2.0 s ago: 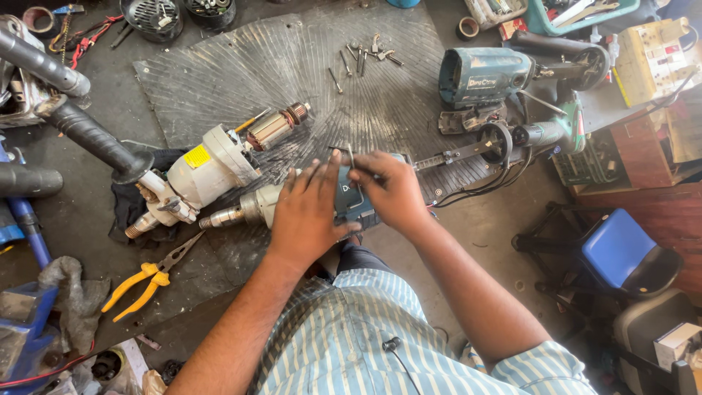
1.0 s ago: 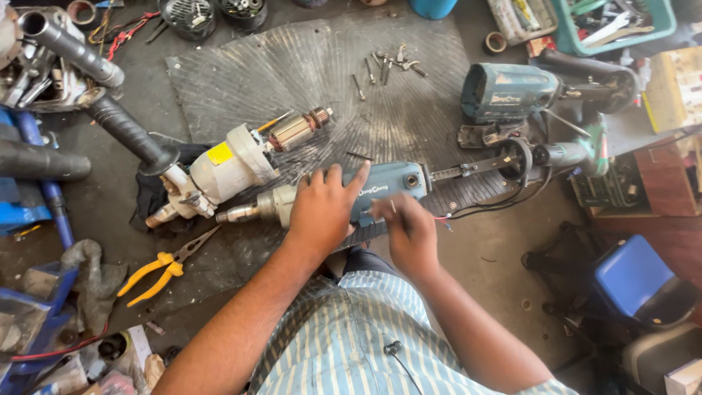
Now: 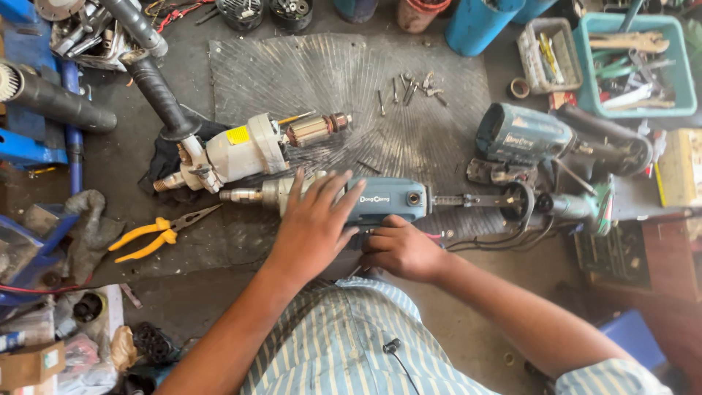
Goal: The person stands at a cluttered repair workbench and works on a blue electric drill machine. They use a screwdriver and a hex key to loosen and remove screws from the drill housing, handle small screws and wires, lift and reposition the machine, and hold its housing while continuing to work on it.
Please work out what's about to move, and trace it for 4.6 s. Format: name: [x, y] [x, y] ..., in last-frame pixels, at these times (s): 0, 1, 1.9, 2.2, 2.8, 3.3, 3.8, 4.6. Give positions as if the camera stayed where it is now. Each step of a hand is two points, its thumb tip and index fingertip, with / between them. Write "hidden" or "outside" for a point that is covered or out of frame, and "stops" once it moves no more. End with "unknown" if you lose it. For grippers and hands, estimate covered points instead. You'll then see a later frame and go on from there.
silver L-shaped hex key: [360, 267] [389, 221] [392, 219] [395, 218] [395, 222] [399, 221] [398, 223] [401, 226]
left hand: [354, 234]/[359, 184] [371, 217]/[377, 219] [400, 215]/[401, 215] [398, 219]/[396, 208] [403, 221]/[400, 209] [403, 216]/[402, 215] stops
right hand: [373, 265]/[365, 261] [421, 228]/[413, 237] [445, 228]/[439, 213] [436, 223]/[425, 233] [447, 212]/[430, 216] [444, 233]/[440, 214] [443, 234]/[437, 227] [443, 246]/[436, 225]

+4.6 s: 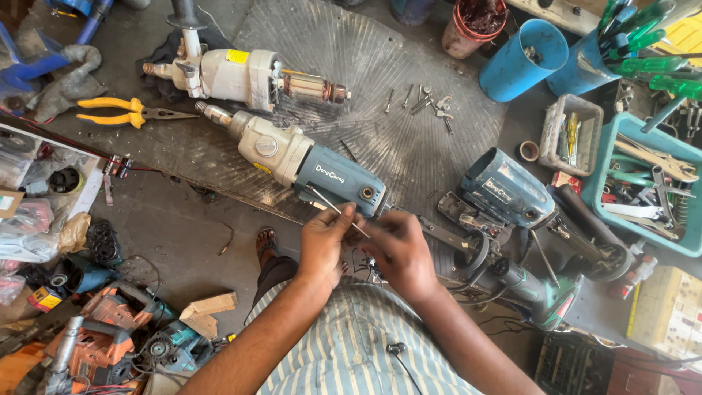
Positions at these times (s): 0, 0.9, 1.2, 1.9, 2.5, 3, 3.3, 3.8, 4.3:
blue electric drill with grey gearbox: [304, 165] [305, 163] [301, 163] [293, 161] [287, 158] [288, 157] [290, 159] [291, 160] [300, 161]
silver L-shaped hex key: [341, 214] [349, 217] [397, 225] [357, 248] [331, 238] [330, 233] [326, 228] [327, 225] [361, 229]
left hand: [350, 209]/[355, 209] [297, 198]/[311, 185] [302, 199]/[310, 190] [301, 196]/[305, 188] [300, 199]/[305, 177] [308, 200]/[320, 155] [308, 201]/[322, 156] [307, 202]/[324, 157] [343, 221]/[345, 219]
right hand: [369, 251]/[369, 224] [373, 242]/[368, 233] [416, 252]/[416, 246] [363, 286]/[364, 282] [337, 277]/[339, 270] [336, 268]/[342, 261] [336, 263]/[343, 254] [341, 259]/[347, 252] [351, 254]/[377, 222]

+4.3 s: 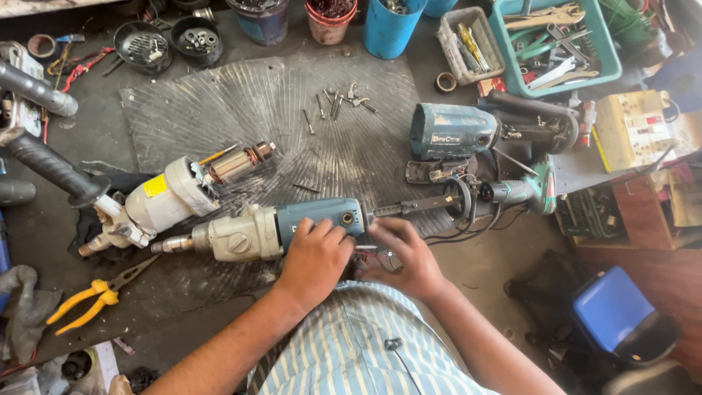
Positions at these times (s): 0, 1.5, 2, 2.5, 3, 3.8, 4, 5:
silver L-shaped hex key: [365, 247] [358, 247] [371, 233] [367, 240] [401, 213] [420, 230] [410, 237] [399, 246]
long dark housing screw: hidden hidden hidden hidden [338, 156] [302, 117] stops
left hand: [348, 252]/[348, 248] [336, 246]/[337, 239] [299, 256]/[299, 248] [303, 254]/[311, 242] [353, 157]/[342, 152] [306, 257]/[315, 193] [302, 260]/[315, 194] [295, 258]/[292, 182]
right hand: [372, 271]/[374, 234] [357, 252]/[355, 247] [398, 237]/[390, 237] [396, 241]/[388, 241] [432, 222]/[423, 221] [445, 250]/[437, 246] [438, 258]/[430, 252] [408, 246]/[404, 241]

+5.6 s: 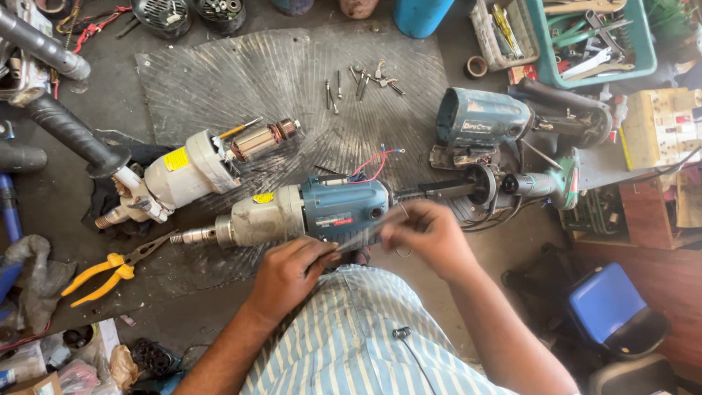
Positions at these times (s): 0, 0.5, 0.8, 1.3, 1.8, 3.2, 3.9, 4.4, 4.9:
silver L-shaped hex key: [371, 230] [344, 141] [331, 150] [322, 151] [325, 150] [327, 174] [329, 212] [341, 203] [354, 194]
left hand: [336, 257]/[332, 246] [328, 213]/[323, 198] [319, 217]/[316, 193] [316, 217]/[318, 195] [329, 244]/[309, 175] [320, 246]/[307, 177] [316, 246]/[310, 176] [321, 242]/[308, 172] [334, 208]/[337, 194]
right hand: [381, 230]/[378, 223] [344, 136]/[339, 121] [329, 135]/[323, 122] [322, 140]/[318, 124] [321, 134]/[317, 123] [334, 141]/[327, 142] [347, 281]/[345, 266] [339, 265]/[336, 258] [358, 199]/[355, 184]

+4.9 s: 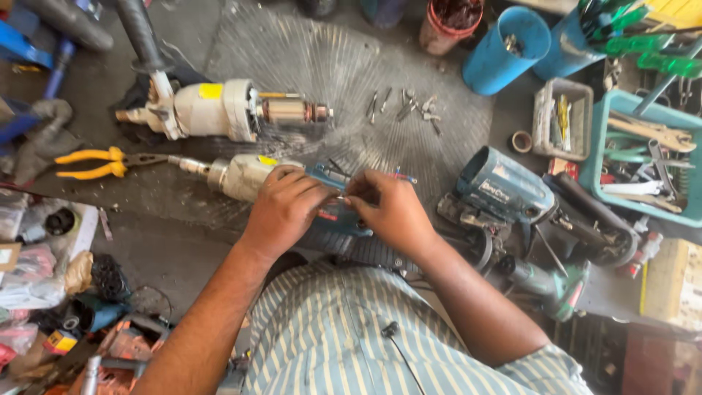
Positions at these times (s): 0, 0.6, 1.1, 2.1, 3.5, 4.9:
silver L-shaped hex key: [346, 199] [348, 190] [351, 192] [384, 205] [377, 203] [375, 214]
left hand: [320, 203]/[329, 190] [313, 174]/[319, 175] [333, 188]/[332, 175] [363, 205]/[365, 198] [359, 204]/[367, 196] [367, 209]/[367, 200]
right hand: [347, 205]/[351, 190] [379, 200]/[375, 203] [374, 204]/[374, 197] [380, 214]/[395, 198] [379, 212]/[390, 196] [388, 209]/[388, 202]

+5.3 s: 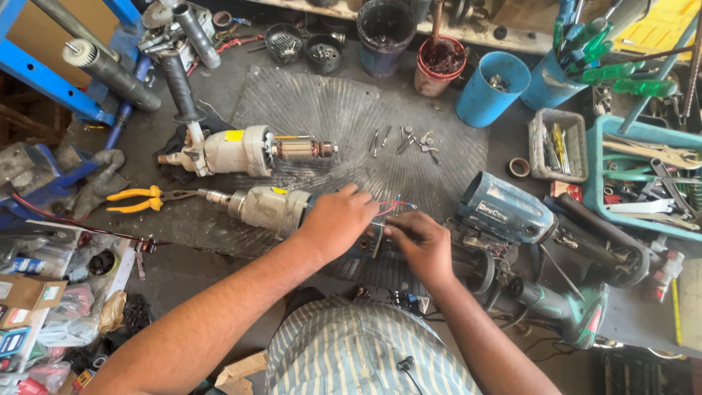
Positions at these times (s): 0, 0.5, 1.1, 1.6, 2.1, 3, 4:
silver L-shaped hex key: [380, 234] [382, 234] [388, 229] [387, 228] [354, 212] [337, 219] [408, 272]
long dark housing screw: hidden hidden hidden hidden hidden [318, 212] [387, 181]
left hand: [366, 226]/[365, 215] [366, 223]/[368, 216] [366, 226]/[372, 215] [368, 227]/[373, 216] [305, 220]/[307, 204] [314, 218]/[316, 208] [391, 186]/[386, 179]
right hand: [390, 230]/[391, 215] [380, 256]/[395, 213] [376, 242]/[393, 214] [372, 252]/[389, 213] [371, 233]/[377, 227] [352, 232]/[351, 219] [410, 284]/[408, 279]

